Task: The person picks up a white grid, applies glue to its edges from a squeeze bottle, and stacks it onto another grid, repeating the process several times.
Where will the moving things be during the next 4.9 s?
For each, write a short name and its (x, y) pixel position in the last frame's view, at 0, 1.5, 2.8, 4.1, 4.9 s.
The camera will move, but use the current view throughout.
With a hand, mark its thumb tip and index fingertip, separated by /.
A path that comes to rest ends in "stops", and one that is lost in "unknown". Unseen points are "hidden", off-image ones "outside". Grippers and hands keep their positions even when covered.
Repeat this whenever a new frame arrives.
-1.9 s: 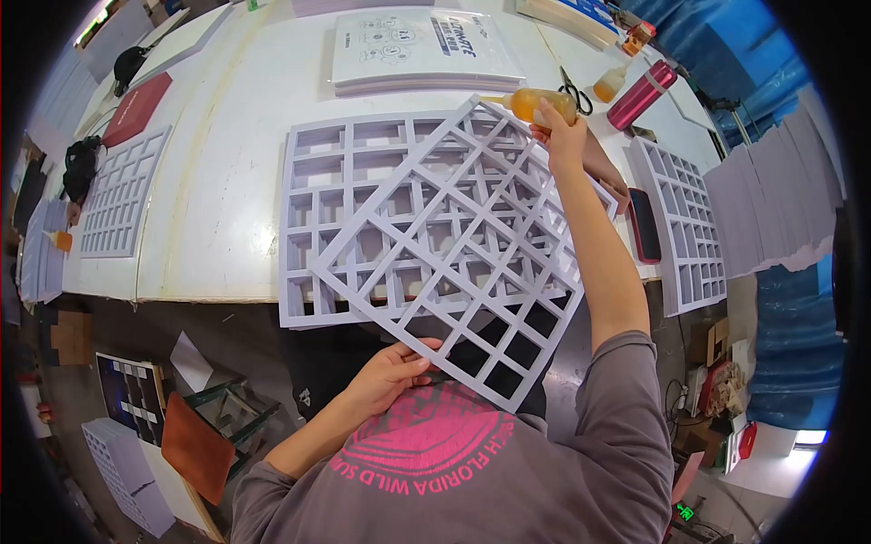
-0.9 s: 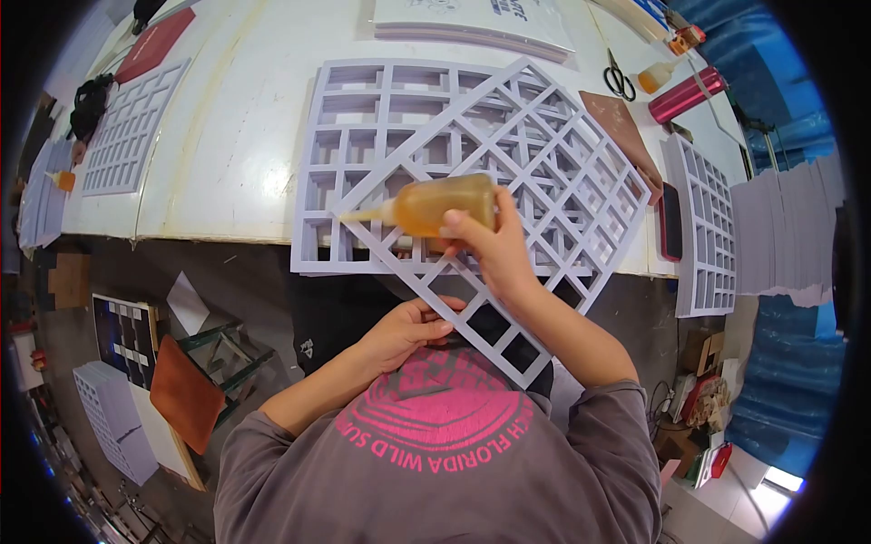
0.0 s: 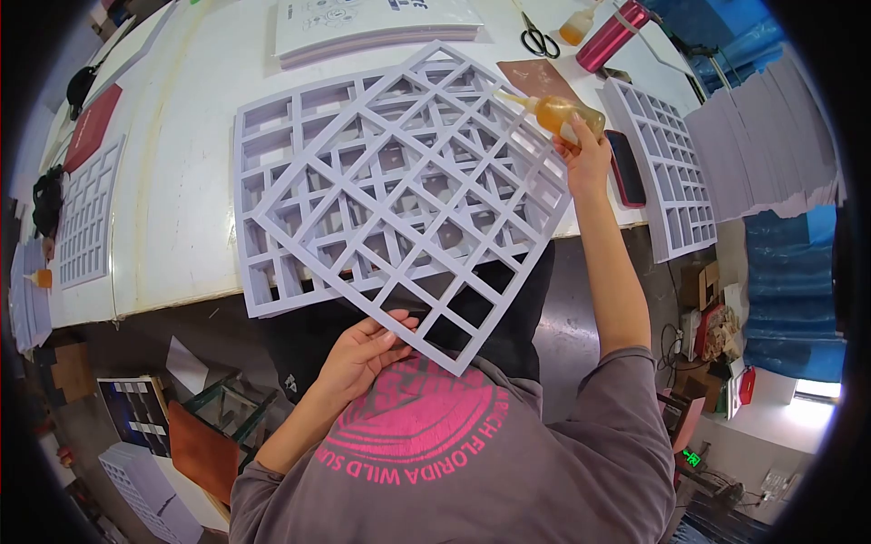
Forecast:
squeeze bottle of amber glue: (566, 118) (609, 157) (627, 211) (495, 269) (315, 117)
white foam grid: (419, 194) (418, 179) (409, 174) (374, 213) (349, 229)
left hand: (391, 333)/(402, 313) (370, 324)/(379, 304) (330, 316)/(346, 293) (293, 315)/(313, 286) (259, 340)/(269, 312)
right hand: (576, 116)/(576, 119) (621, 159)/(624, 165) (640, 215)/(639, 214) (530, 278)/(500, 250) (314, 113)/(337, 99)

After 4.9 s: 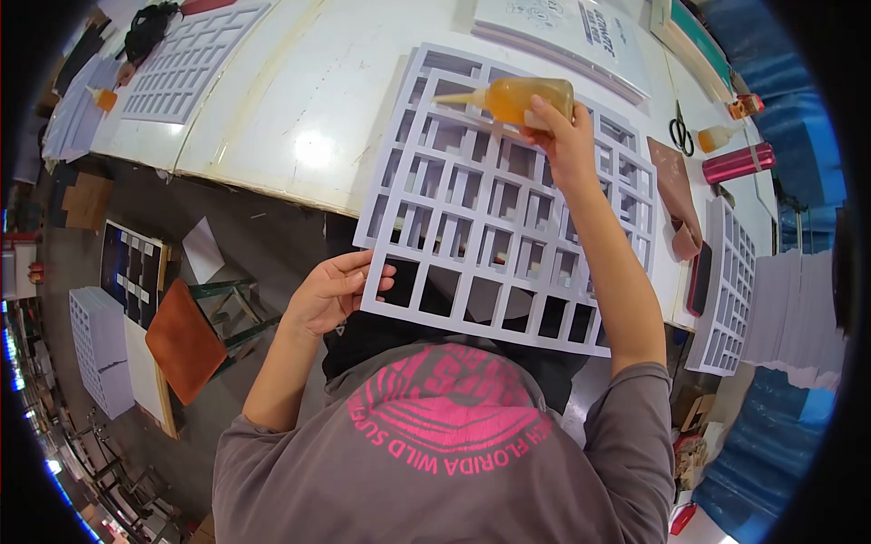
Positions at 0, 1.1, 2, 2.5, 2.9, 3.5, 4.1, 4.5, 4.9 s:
squeeze bottle of amber glue: (527, 102) (524, 87) (573, 137) (544, 246) (620, 136) (552, 276) (655, 181) (618, 262) (612, 279)
white foam grid: (510, 218) (512, 216) (499, 205) (498, 209) (490, 198) (483, 197) (486, 185) (492, 181) (492, 190)
left hand: (361, 274)/(380, 252) (358, 270)/(378, 260) (337, 277)/(341, 248) (336, 262)/(341, 238) (328, 237)/(333, 211) (328, 235)/(334, 213) (317, 214)/(324, 189) (326, 218)/(329, 188) (326, 217)/(328, 188)
right hand: (538, 101)/(547, 99) (535, 83)/(541, 84) (588, 138)/(590, 134) (573, 245)/(557, 229) (633, 137)/(631, 139) (570, 284)/(572, 257) (673, 186)/(669, 187) (635, 268)/(632, 255) (629, 287)/(622, 269)

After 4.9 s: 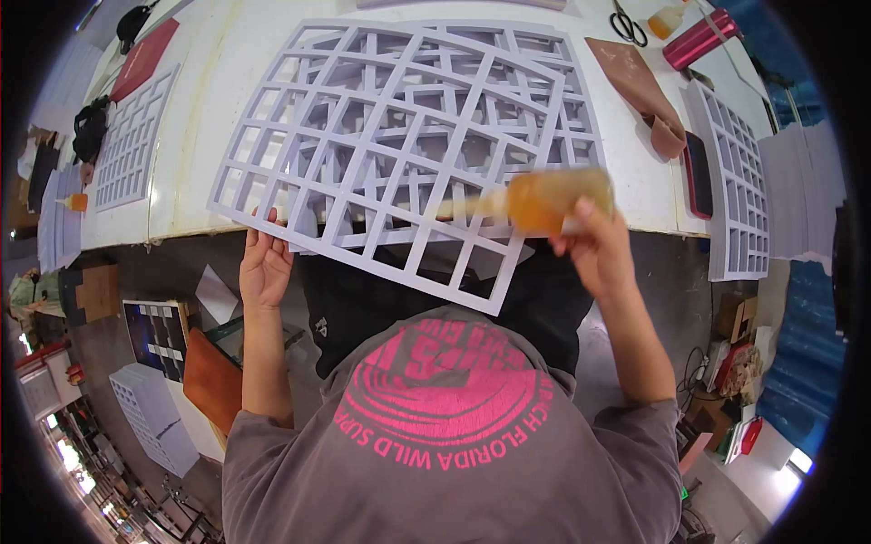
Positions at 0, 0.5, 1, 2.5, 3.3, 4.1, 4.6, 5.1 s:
squeeze bottle of amber glue: (558, 201) (584, 87) (645, 108) (660, 132) (652, 125) (695, 130) (629, 42) (520, 7)
white foam grid: (392, 152) (385, 152) (380, 138) outside outside outside outside hidden
white foam grid: (446, 129) (446, 129) (446, 129) (446, 129) (444, 122) (415, 127) (475, 152) (471, 161)
left hand: (261, 236)/(258, 209) (260, 235)/(256, 206) (250, 212)/(250, 185) (293, 70)/(291, 54) (368, 61)/(356, 34) (263, 199)/(260, 174) (440, 286)/(457, 275) (421, 292)/(438, 274)
right hand: (578, 205)/(572, 187) (604, 85)/(602, 83) (663, 107)/(659, 111) (681, 157)/(659, 134) (679, 147)/(657, 132) (716, 162)/(697, 132) (653, 52)/(652, 47) outside/(545, 10)

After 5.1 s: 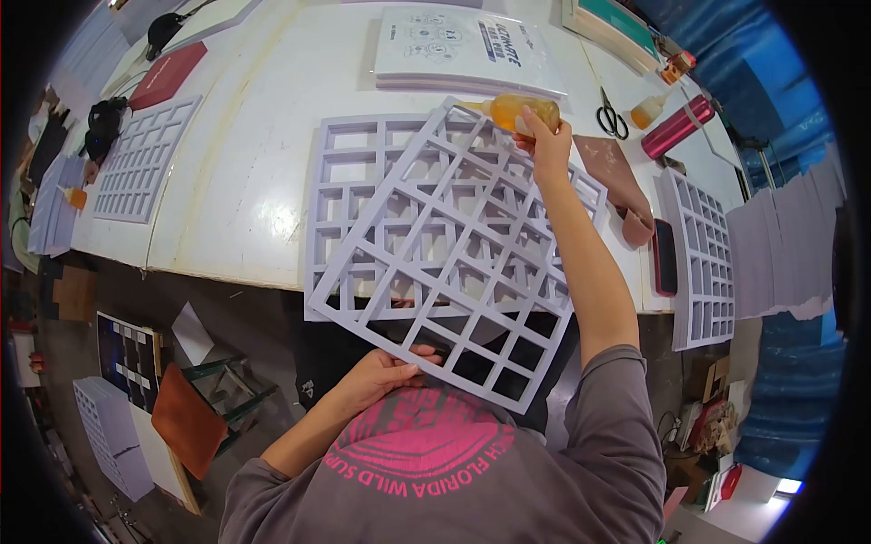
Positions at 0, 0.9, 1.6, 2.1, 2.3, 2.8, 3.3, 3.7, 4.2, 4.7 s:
squeeze bottle of amber glue: (523, 114) (422, 253) (584, 163) (563, 191) (530, 237) (469, 316) (633, 229) (598, 268) (503, 354) (647, 264)
white foam grid: (460, 248) (459, 249) (445, 235) (441, 235) (449, 234) (451, 235) (451, 225) (447, 227) (440, 235) (447, 232)
left hand: (416, 365)/(429, 350) (417, 363)/(433, 346) (393, 341)/(414, 339) (409, 358)/(426, 350) (419, 361)/(436, 352) (417, 358)/(430, 352) (380, 341)/(394, 324) (380, 341)/(396, 325) (375, 337)/(395, 326) (360, 333)/(375, 316)
right hand: (527, 108)/(543, 116) (430, 256)/(447, 234) (594, 160)/(601, 167) (573, 190)/(584, 189) (541, 239)/(551, 229) (492, 314)/(485, 300) (643, 232)/(647, 233) (611, 273)/(612, 268) (521, 360)/(527, 334) (657, 268)/(661, 270)

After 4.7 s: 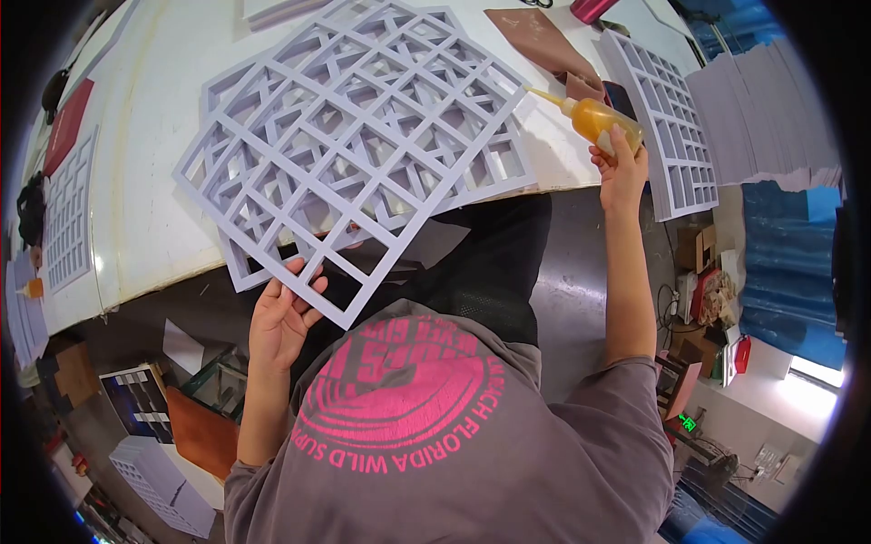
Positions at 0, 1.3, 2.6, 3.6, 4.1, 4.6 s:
squeeze bottle of amber glue: (603, 125) (337, 81) (271, 265) (314, 147) (366, 98) (386, 56)
white foam grid: (351, 143) (317, 181) (292, 188) (295, 187) (282, 184) (292, 181)
left hand: (285, 287)/(297, 262) (211, 284)/(228, 269) (223, 318)/(226, 285) (230, 318)/(221, 294) (195, 309)/(187, 288) (218, 309)/(207, 282)
right hand: (617, 127)/(622, 130) (351, 73)/(359, 66) (268, 258)/(275, 226) (315, 143)/(333, 119) (384, 85)/(378, 86) (393, 47)/(405, 44)

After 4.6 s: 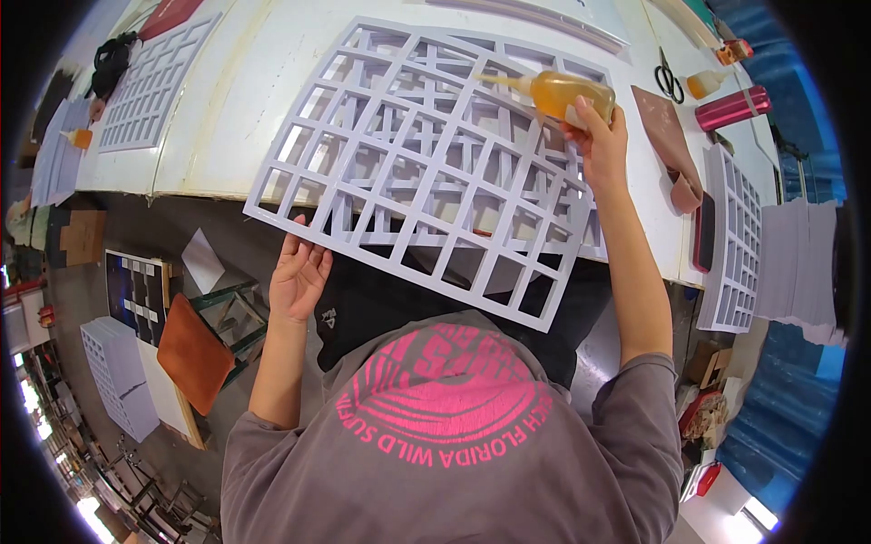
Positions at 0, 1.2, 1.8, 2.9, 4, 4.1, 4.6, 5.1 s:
squeeze bottle of amber glue: (570, 99) (612, 155) (626, 217) (588, 320) (686, 187) stops
white foam grid: (433, 163) (419, 151) (416, 148) (413, 150) outside outside outside outside
left hand: (301, 250)/(300, 217) (294, 227)/(297, 201) (280, 210)/(272, 177) (277, 204)/(278, 179) outside/(473, 0) outside outside (294, 107)/(280, 90)
right hand: (584, 98)/(587, 97) (626, 159)/(628, 153) (647, 225)/(641, 213) (609, 327)/(600, 304) (700, 209)/(688, 190) (699, 207)/(686, 189) (702, 207)/(687, 188) (700, 207)/(683, 183)

